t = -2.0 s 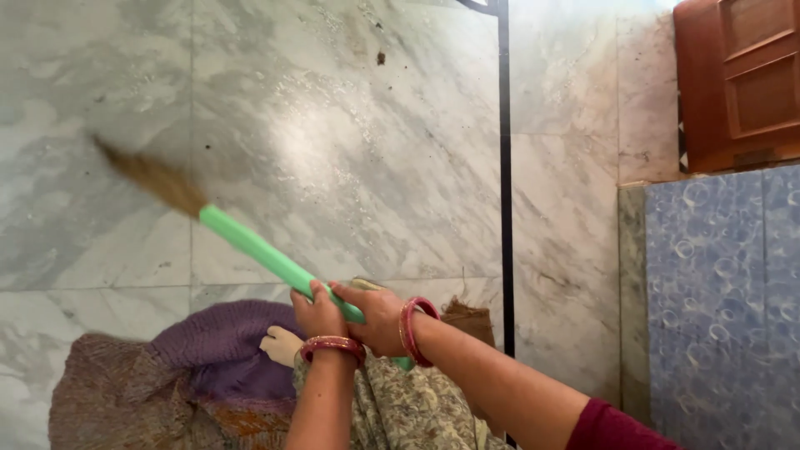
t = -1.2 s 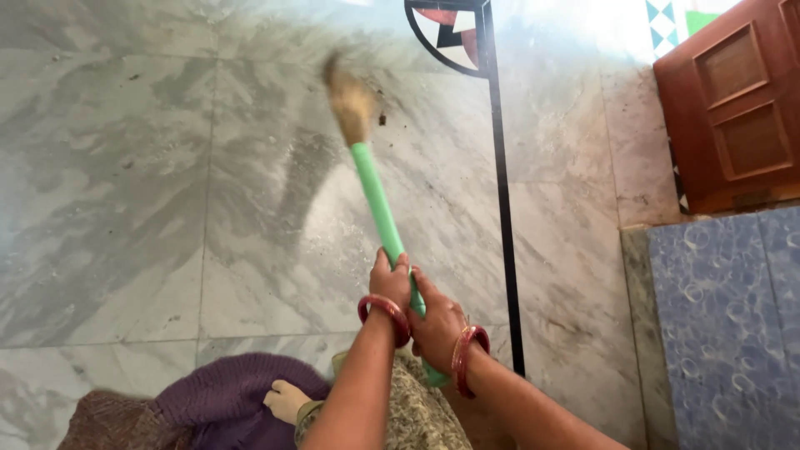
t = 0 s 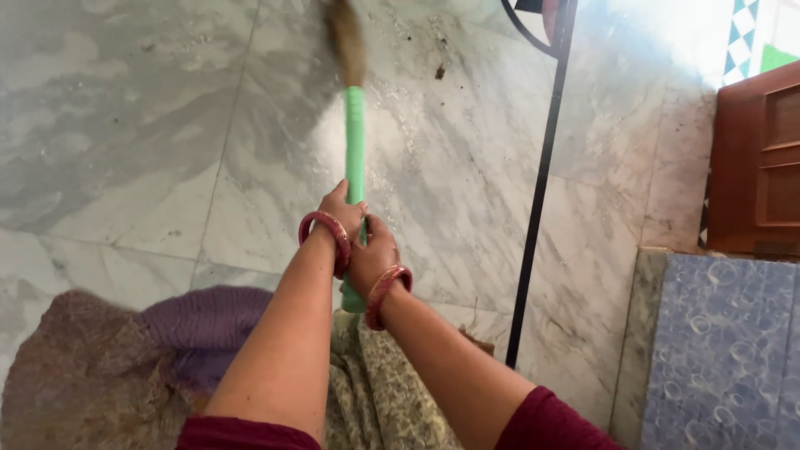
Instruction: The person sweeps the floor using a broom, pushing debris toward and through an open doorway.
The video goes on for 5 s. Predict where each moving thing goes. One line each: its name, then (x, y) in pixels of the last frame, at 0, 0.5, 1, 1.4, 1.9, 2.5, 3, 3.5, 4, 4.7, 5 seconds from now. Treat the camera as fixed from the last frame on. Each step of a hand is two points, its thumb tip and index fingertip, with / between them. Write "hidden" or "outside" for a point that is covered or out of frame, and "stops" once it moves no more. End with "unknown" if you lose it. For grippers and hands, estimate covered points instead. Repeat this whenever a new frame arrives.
grass broom with green handle: (355, 131) (194, 113) (130, 155) (308, 117) (226, 52) (137, 115) (335, 44) (380, 24) outside (59, 84) (90, 69)
left hand: (362, 203)/(345, 182) (256, 228)/(242, 214) (198, 224)/(193, 224) (320, 198)/(311, 188) (275, 182)/(268, 179) (210, 193)/(203, 191) (328, 135)/(322, 113) (352, 107)/(356, 85) (316, 102)/(301, 78) (150, 164)/(167, 166) (170, 150)/(178, 154)
right hand: (349, 230)/(363, 213) (251, 275)/(259, 231) (175, 244)/(174, 235) (282, 210)/(301, 205) (256, 214)/(266, 180) (199, 197)/(194, 177) (306, 134)/(319, 130) (347, 115)/(331, 111) (309, 102)/(304, 103) (159, 159)/(147, 149) (166, 156)/(160, 132)

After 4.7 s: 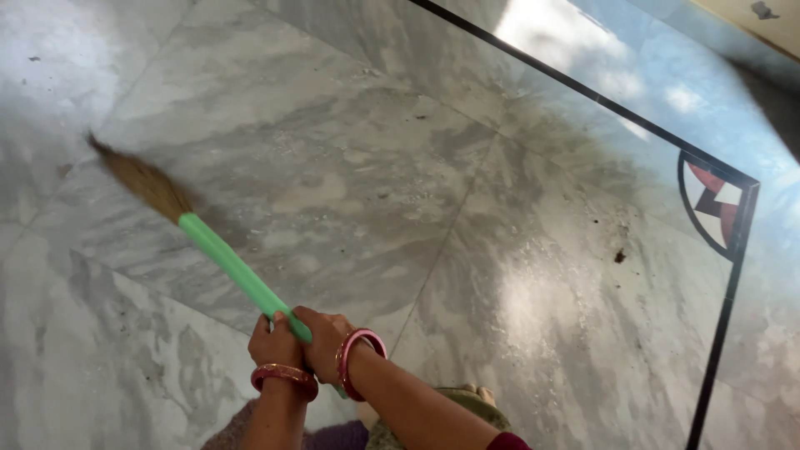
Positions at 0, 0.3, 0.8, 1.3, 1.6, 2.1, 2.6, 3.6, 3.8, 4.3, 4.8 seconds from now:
grass broom with green handle: (219, 250) (239, 222) (431, 185) (345, 136) (297, 188) (433, 166) (540, 173) (495, 196) (561, 230) (488, 163) (296, 170)
left hand: (278, 310)/(289, 307) (290, 284)/(294, 283) (420, 259)/(413, 250) (351, 240)/(337, 223) (328, 248)/(327, 245) (428, 248)/(416, 230) (492, 249)/(485, 221) (481, 286)/(463, 266) (515, 303)/(506, 277) (466, 276)/(447, 250) (333, 248)/(331, 247)
right hand: (304, 340)/(289, 319) (304, 325)/(296, 291) (409, 282)/(418, 268) (351, 283)/(364, 249) (340, 284)/(334, 263) (428, 274)/(438, 261) (485, 266)/(486, 252) (484, 327)/(491, 302) (496, 327)/(512, 313) (448, 318)/(468, 286) (346, 304)/(347, 262)

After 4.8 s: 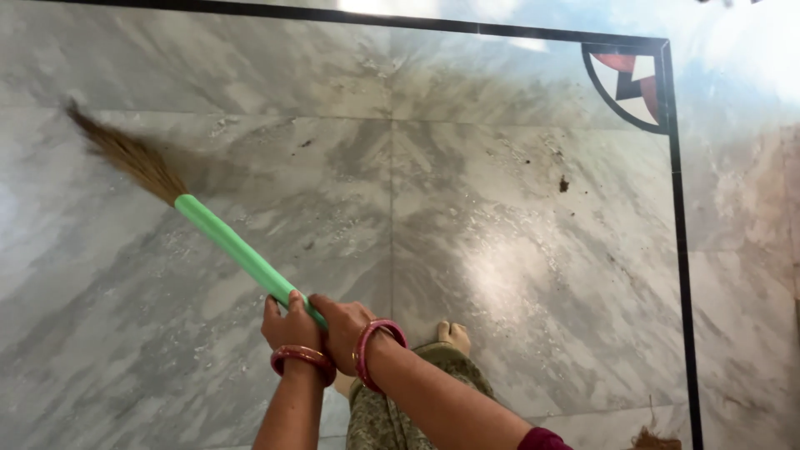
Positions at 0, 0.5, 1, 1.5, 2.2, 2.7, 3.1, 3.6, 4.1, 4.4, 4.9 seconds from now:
grass broom with green handle: (219, 231) (342, 172) (327, 163) (168, 254) (348, 135) (345, 130) (175, 173) (251, 106) (338, 112) (210, 90) (191, 32)
left hand: (294, 288)/(294, 286) (370, 259)/(352, 243) (376, 268)/(344, 249) (248, 293)/(252, 289) (360, 223)/(342, 207) (354, 248)/(333, 226) (241, 242)/(234, 239) (281, 186)/(275, 185) (328, 223)/(317, 201) (254, 199)/(234, 185) (230, 96)/(234, 100)
right hand: (324, 342)/(310, 298) (363, 301)/(373, 275) (376, 311)/(383, 284) (290, 322)/(272, 299) (346, 252)/(359, 233) (338, 299)/(358, 269) (267, 288)/(264, 247) (274, 212)/(285, 195) (299, 268)/(327, 246) (248, 248)/(271, 215) (223, 109)/(239, 102)

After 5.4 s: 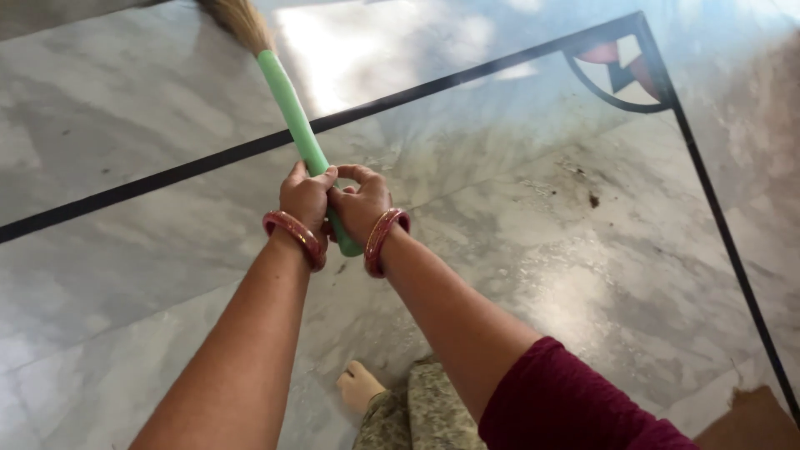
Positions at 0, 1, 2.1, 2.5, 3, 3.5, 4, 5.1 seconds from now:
grass broom with green handle: (284, 94) (643, 122) (474, 128) (457, 171) (569, 194) (626, 197) (577, 271) (593, 365)
left hand: (331, 169)/(332, 162) (610, 172)/(609, 178) (469, 212)/(471, 222) (453, 244)/(457, 256) (543, 280)/(531, 260) (574, 275)/(562, 276) (574, 342)/(531, 313) (614, 426)/(580, 420)
right hand: (326, 185)/(331, 171) (594, 174)/(581, 176) (508, 288)/(511, 242) (497, 314)/(497, 269) (561, 307)/(565, 287) (616, 320)/(620, 296) (622, 413)/(616, 369) outside

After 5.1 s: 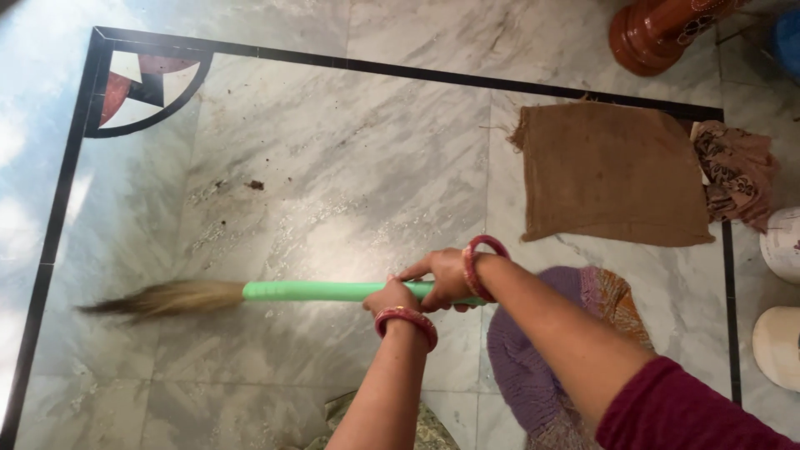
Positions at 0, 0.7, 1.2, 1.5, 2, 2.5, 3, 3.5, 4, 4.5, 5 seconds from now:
grass broom with green handle: (290, 291) (256, 160) (107, 300) (114, 272) (181, 155) (8, 292) (61, 222) (118, 164) outside (23, 112) (191, 82)
left hand: (392, 275)/(385, 295) (353, 226)/(330, 221) (215, 300)/(218, 305) (220, 290)/(217, 296) (245, 239)/(224, 225) (139, 312)/(136, 316) (170, 265)/(160, 267) (206, 252)/(176, 240) (113, 296)/(115, 302) (102, 173)/(114, 167) (220, 172)/(231, 177)
right hand: (428, 311)/(398, 279) (369, 276)/(354, 234) (253, 340)/(224, 303) (220, 335)/(218, 295) (212, 286)/(222, 251) (147, 356)/(141, 317) (142, 306)/(161, 273) (191, 294)/(200, 250) (126, 322)/(119, 294) (87, 185)/(98, 181) (195, 177)/(203, 170)

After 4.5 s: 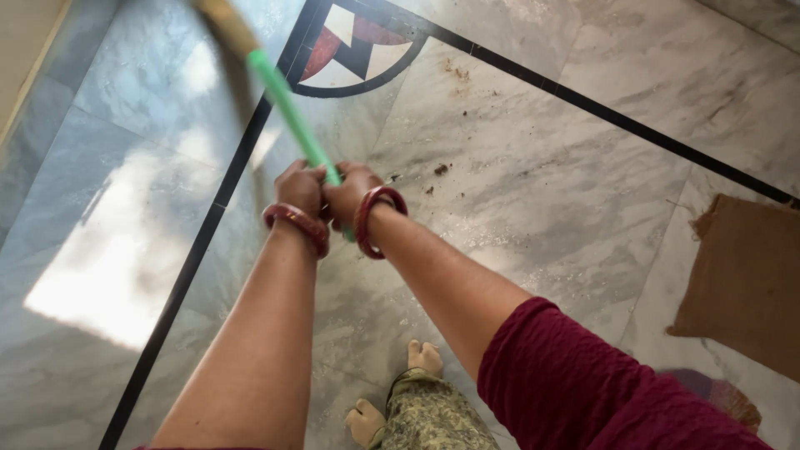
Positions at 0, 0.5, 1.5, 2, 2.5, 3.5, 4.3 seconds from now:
grass broom with green handle: (276, 90) (442, 93) (379, 223) (464, 207) (460, 338) (538, 287) (535, 155)
left hand: (320, 166)/(326, 160) (429, 192)/(434, 198) (407, 279)/(407, 293) (483, 291)/(475, 297) (515, 365)/(513, 378) (576, 327)/(574, 332) (558, 211)/(552, 229)
right hand: (321, 186)/(321, 177) (423, 201)/(423, 191) (428, 345)/(429, 315) (502, 370)/(504, 317) (574, 439)/(551, 388) (641, 390)/(617, 352) (622, 248)/(606, 230)

